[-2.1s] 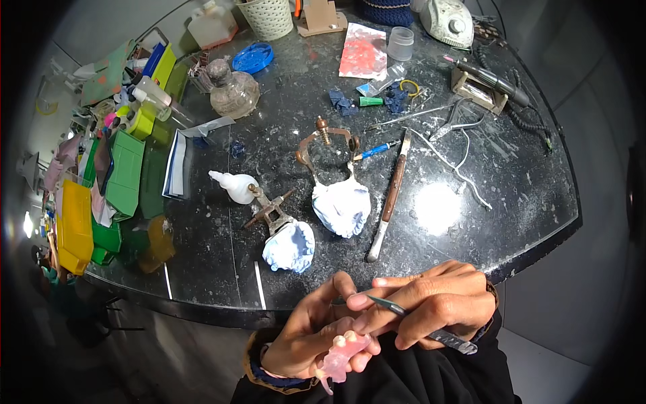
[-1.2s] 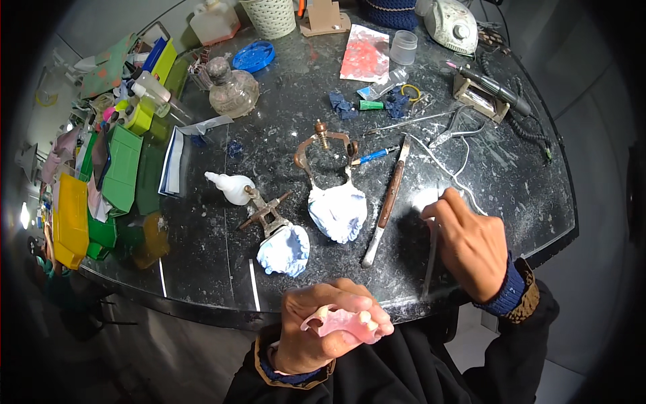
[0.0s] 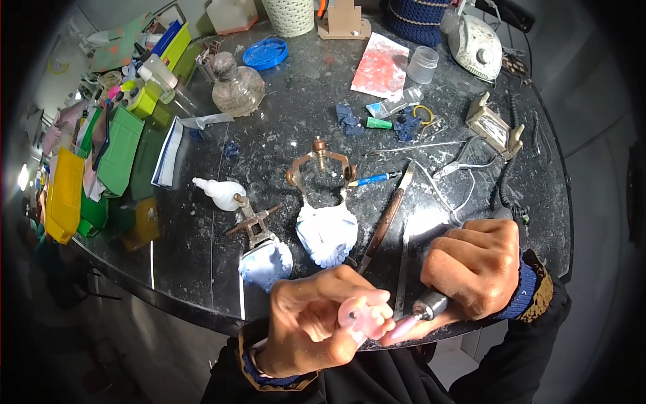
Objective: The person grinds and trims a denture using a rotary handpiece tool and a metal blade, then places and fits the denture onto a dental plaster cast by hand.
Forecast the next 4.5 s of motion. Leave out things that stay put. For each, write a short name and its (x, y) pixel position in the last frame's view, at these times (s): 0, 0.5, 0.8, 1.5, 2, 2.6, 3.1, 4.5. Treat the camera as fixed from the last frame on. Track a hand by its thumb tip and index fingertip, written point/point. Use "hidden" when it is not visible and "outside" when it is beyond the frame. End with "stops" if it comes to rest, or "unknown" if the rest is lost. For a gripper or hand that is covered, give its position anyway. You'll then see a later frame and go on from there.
pink partial denture: (362, 317) (364, 318) (362, 320) (354, 332) (364, 338) (364, 343) (368, 333) (375, 324)
rotary handpiece with pink bur: (459, 278) (461, 271) (461, 272) (466, 266) (467, 267) (466, 266) (469, 267) (457, 267)
left hand: (356, 332)/(376, 295) (359, 340)/(376, 290) (355, 337)/(375, 293) (357, 335)/(380, 299) (378, 340)/(379, 300) (384, 337)/(378, 306) (377, 329)/(383, 303) (373, 330)/(385, 304)
right hand: (387, 323)/(456, 276) (390, 313)/(446, 283) (391, 311)/(443, 284) (398, 297)/(447, 279) (440, 296)/(451, 279) (431, 300)/(443, 275) (419, 291)/(442, 277) (394, 310)/(431, 275)

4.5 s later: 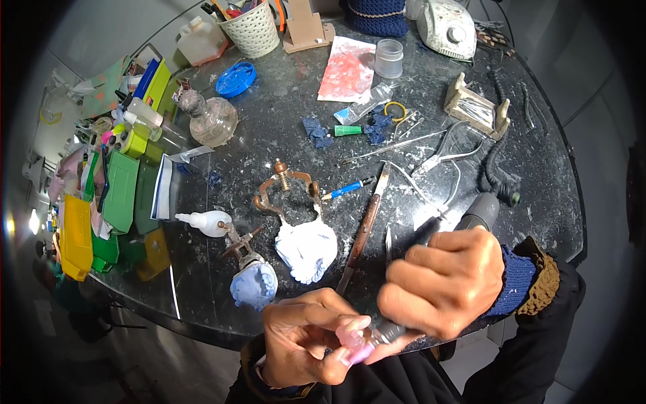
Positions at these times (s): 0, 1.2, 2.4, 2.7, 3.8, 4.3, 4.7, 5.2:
pink partial denture: (353, 339) (334, 323) (361, 312) (327, 291) (308, 297) (320, 291) (335, 292) (339, 290)
flat metal scalpel: (389, 247) (389, 247) (389, 247) (389, 247) (387, 305) (432, 256) (384, 347) (387, 360)
rotary handpiece with pink bur: (436, 278) (443, 289) (462, 293) (500, 76) (471, 87) stops
left hand: (354, 345)/(360, 320) (344, 328)/(336, 288) (344, 336)/(336, 313) (320, 320)/(322, 301) (282, 329)/(298, 297) (301, 329)/(309, 300) (321, 326)/(313, 305) (335, 334)/(319, 317)
right hand: (376, 324)/(411, 287) (370, 324)/(380, 299) (396, 309)/(406, 272) (443, 89)/(488, 18) (420, 273)/(404, 263) (460, 279)/(473, 237) (395, 365)/(396, 342) (375, 355)/(426, 337)

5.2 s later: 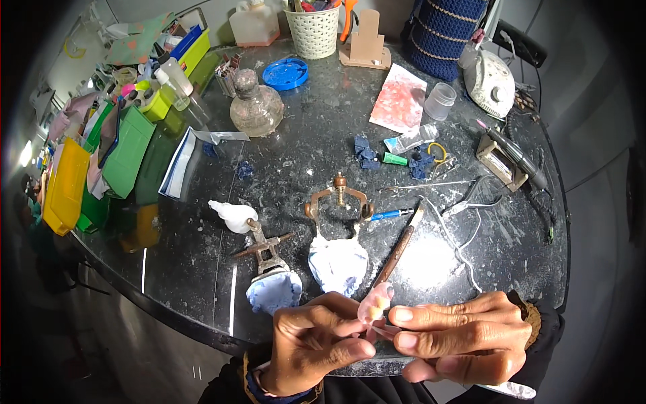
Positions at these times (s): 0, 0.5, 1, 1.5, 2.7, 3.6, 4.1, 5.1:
pink partial denture: (374, 308) (372, 305) (371, 309) (370, 306) (365, 310) (371, 332) (366, 341) (383, 340)
flat metal scalpel: (449, 362) (378, 326) (405, 319) (365, 339) (377, 313) (482, 305) (480, 330) (466, 295)
left hand: (363, 349)/(354, 331) (362, 346)/(349, 335) (351, 346)/(350, 330) (349, 351)/(343, 327) (343, 347)/(338, 332) (364, 341)/(338, 326) (371, 346)/(346, 332) (376, 363)/(358, 335)
right hand: (403, 367)/(448, 352) (408, 363)/(440, 372) (432, 349)/(459, 352) (399, 366)/(448, 363) (436, 342)/(452, 352) (414, 335)/(399, 325) (400, 349)/(391, 347) (423, 334)/(439, 340)

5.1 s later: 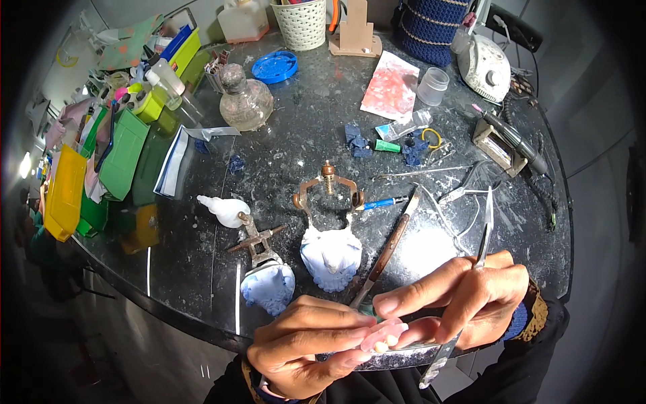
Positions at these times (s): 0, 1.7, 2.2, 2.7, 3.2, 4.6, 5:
pink partial denture: (382, 335) (353, 357) (343, 351) (348, 346) (349, 332) (363, 342) (361, 341)
flat metal scalpel: (469, 288) (505, 275) (410, 271) stops
rotary handpiece with pink bur: (515, 139) (515, 139) (498, 131) (519, 123) (462, 277) (457, 278) (462, 276)
left hand: (374, 359)/(356, 330) (355, 364)/(293, 324) (324, 374)/(287, 311) (351, 356)/(284, 307) (347, 345)/(282, 287) (365, 356)/(310, 310) (367, 354)/(311, 311)
right hand: (425, 329)/(441, 336) (428, 331)/(461, 321) (518, 137)/(520, 114) (524, 140)/(521, 106) (404, 351)/(463, 296) (376, 322)/(454, 309) (374, 330)/(462, 310)

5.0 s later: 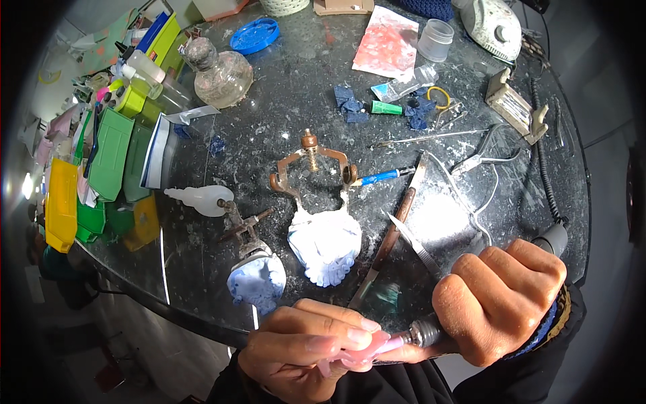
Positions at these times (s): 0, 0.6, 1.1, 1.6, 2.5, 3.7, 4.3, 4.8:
pink partial denture: (358, 351) (358, 351) (362, 349) (354, 349) (359, 351) (359, 343) (329, 354) (154, 305)
rotary handpiece with pink bur: (490, 296) hidden hidden (498, 295) (505, 287) (517, 276) (478, 359) (513, 192)
left hand: (368, 361)/(295, 320) (357, 358)/(289, 321) (359, 349)/(298, 323) (355, 349)/(287, 314) (366, 348)/(311, 324) (367, 347)/(312, 323) (336, 371)/(275, 316) (155, 328)/(118, 257)

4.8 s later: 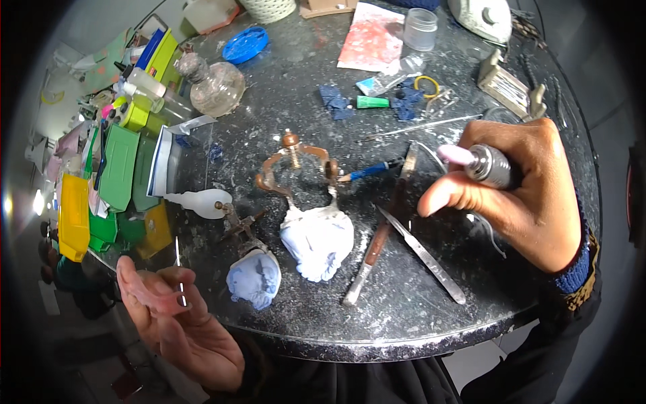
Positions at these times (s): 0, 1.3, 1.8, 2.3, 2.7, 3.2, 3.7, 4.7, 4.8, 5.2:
pink partial denture: (156, 297) (177, 294) (179, 303) (214, 290) (243, 349) (293, 354) (346, 330) (442, 374) (420, 389) (314, 390)
rotary handpiece with pink bur: (497, 169) hidden hidden (529, 54) (519, 71) stops
blue plaster cast on cross-shaped articulator arm: (253, 277) (253, 277) (253, 277) (253, 277) (253, 277) (253, 277) (255, 278) (236, 366) (253, 368) (301, 363)
left hand: (156, 316)/(126, 255) (183, 309)/(166, 269) (215, 327)/(182, 304) (223, 317)/(201, 297) (241, 343)/(216, 335) (297, 361)/(265, 338) (295, 306)/(246, 257) (250, 389)/(259, 310) (254, 387)/(284, 315) (273, 358)/(331, 316)

